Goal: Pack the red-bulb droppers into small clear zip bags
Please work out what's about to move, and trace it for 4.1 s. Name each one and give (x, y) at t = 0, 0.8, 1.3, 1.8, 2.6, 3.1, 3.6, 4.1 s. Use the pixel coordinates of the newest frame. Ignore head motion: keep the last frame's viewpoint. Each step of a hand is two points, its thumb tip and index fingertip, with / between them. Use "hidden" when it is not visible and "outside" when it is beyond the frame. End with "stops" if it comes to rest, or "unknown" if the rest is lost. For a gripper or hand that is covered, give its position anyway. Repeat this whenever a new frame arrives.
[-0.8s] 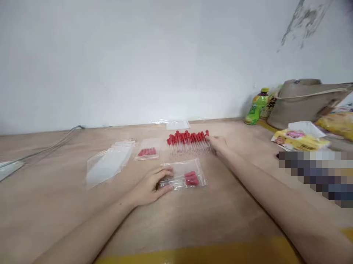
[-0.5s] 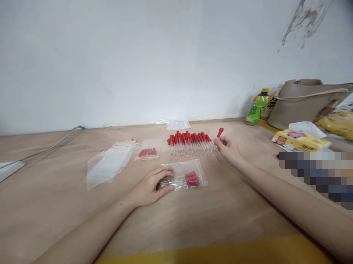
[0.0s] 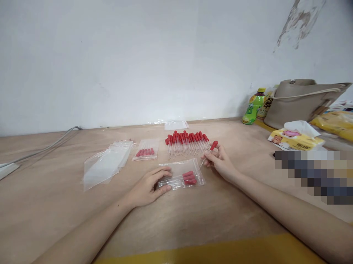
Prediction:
red-bulb dropper: (209, 153) (191, 167) (184, 172) (180, 173) (181, 173) (181, 173) hidden hidden
red-bulb dropper: hidden hidden hidden (210, 143) (215, 138) (205, 154) (192, 165) (182, 169)
right hand: (205, 152)/(211, 147) (196, 165)/(200, 163) (195, 168)/(195, 167) (199, 160)/(198, 160) (212, 142)/(214, 133) (205, 150)/(211, 148) (197, 167)/(197, 163) (190, 163)/(194, 167)

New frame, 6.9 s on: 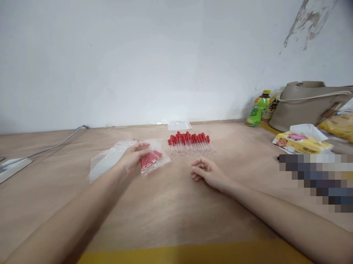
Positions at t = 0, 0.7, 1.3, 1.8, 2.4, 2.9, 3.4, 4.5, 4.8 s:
clear zip bag: (153, 158) (155, 149) stops
clear zip bag: hidden hidden (106, 163) (175, 178) (189, 181) (187, 180) stops
red-bulb dropper: hidden hidden (211, 144) (211, 144) (213, 139) (211, 157) (197, 179) (192, 180) (188, 185)
left hand: (153, 151)/(151, 147) (138, 148)/(134, 143) (115, 158)/(118, 161) (164, 209)/(175, 184) (176, 205)/(187, 185) (175, 195)/(181, 176) (176, 194)/(181, 174) (176, 193)/(182, 179) (175, 193)/(182, 181)
right hand: (190, 169)/(194, 166) (194, 167)/(197, 164) (194, 168)/(196, 165) (210, 146)/(210, 145) (209, 134)/(211, 141) (208, 156)/(213, 149) (206, 178)/(203, 174) (199, 173)/(204, 175) (201, 172)/(204, 176)

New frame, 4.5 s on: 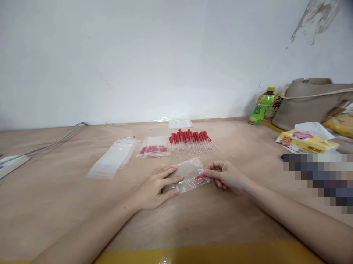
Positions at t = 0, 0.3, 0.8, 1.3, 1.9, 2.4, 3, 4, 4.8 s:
red-bulb dropper: (194, 179) (190, 183) (191, 186) (190, 185) (190, 185) (190, 185) (190, 185) hidden hidden
red-bulb dropper: hidden hidden (212, 143) (212, 141) (215, 157) (202, 173) (193, 179) hidden hidden
red-bulb dropper: hidden hidden hidden hidden hidden hidden hidden (211, 137) (199, 170)
left hand: (177, 192)/(183, 178) (177, 192)/(184, 179) (176, 190)/(184, 180) (176, 191)/(184, 180) (177, 191)/(183, 171) (177, 191)/(182, 171) (177, 192)/(182, 170) (177, 192)/(182, 176) (177, 192)/(182, 172)
right hand: (202, 171)/(206, 174) (203, 170)/(206, 175) (213, 140)/(214, 138) (215, 142)/(213, 139) (212, 156)/(219, 146) (210, 173)/(209, 172) (202, 177)/(197, 177) (207, 130)/(211, 132) (204, 169)/(203, 169)

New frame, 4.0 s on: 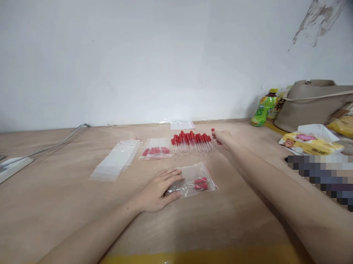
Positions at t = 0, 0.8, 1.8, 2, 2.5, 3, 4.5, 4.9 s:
red-bulb dropper: (213, 139) (202, 172) hidden hidden hidden hidden hidden hidden
red-bulb dropper: hidden (227, 144) (246, 153) (245, 154) (219, 157) (203, 168) hidden hidden
right hand: (209, 132)/(213, 134) (208, 172)/(206, 171) (244, 147)/(246, 150) (242, 149)/(241, 146) (223, 146)/(226, 146) (207, 167)/(208, 163) (205, 140)/(209, 143) (205, 135)/(209, 139)

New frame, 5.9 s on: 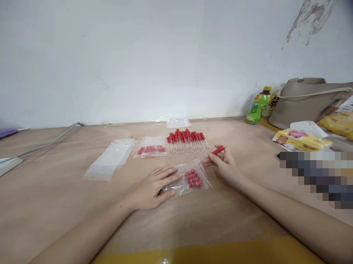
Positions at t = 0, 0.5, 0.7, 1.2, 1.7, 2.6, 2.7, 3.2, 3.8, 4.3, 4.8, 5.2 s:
clear zip bag: (187, 177) (187, 177) (186, 177) (185, 177) (184, 178) (184, 177) (185, 178) (187, 178) (187, 175) (171, 180) (149, 138) (154, 147)
red-bulb dropper: (212, 154) (200, 165) (199, 167) (194, 165) (192, 167) (185, 168) (185, 169) hidden hidden hidden hidden hidden
left hand: (174, 192)/(182, 175) (175, 192)/(181, 171) (175, 192)/(181, 171) (175, 191)/(181, 171) (175, 191)/(182, 171) (176, 193)/(183, 172) (176, 193)/(183, 172) (175, 193)/(183, 176) (172, 189)/(181, 174) (163, 184)/(173, 178) (144, 139)/(150, 135) (142, 150)/(147, 142)
right hand: (210, 153)/(216, 148) (206, 164)/(203, 163) (206, 171)/(199, 166) (195, 164)/(195, 166) (195, 169)/(191, 168) (191, 163)/(192, 162) (191, 164)/(194, 164) (194, 161)/(196, 159) (193, 166)/(194, 168) (191, 176)/(191, 174) (201, 161)/(202, 161) (199, 163)/(201, 164)

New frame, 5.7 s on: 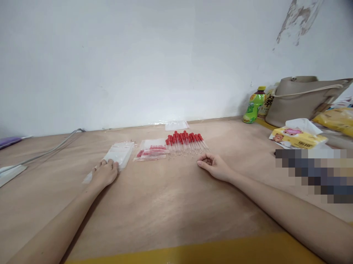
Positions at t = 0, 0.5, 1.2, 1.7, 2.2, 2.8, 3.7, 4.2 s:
clear zip bag: (108, 163) (144, 158) (179, 181) (179, 180) (180, 181) (181, 179) stops
red-bulb dropper: hidden hidden (204, 144) (205, 144) (215, 143) (198, 162) (184, 181) (183, 186)
left hand: (117, 162)/(114, 166) (141, 167)/(147, 155) (180, 195)/(185, 179) (180, 195)/(185, 179) (172, 189)/(178, 175) (175, 189)/(177, 167) (174, 189)/(177, 170) (171, 194)/(171, 186)
right hand: (198, 163)/(199, 162) (205, 152)/(206, 152) (202, 141)/(205, 146) (200, 142)/(204, 148) (210, 145)/(218, 137) (203, 155)/(203, 155) (193, 180)/(192, 179) (200, 169)/(198, 169)

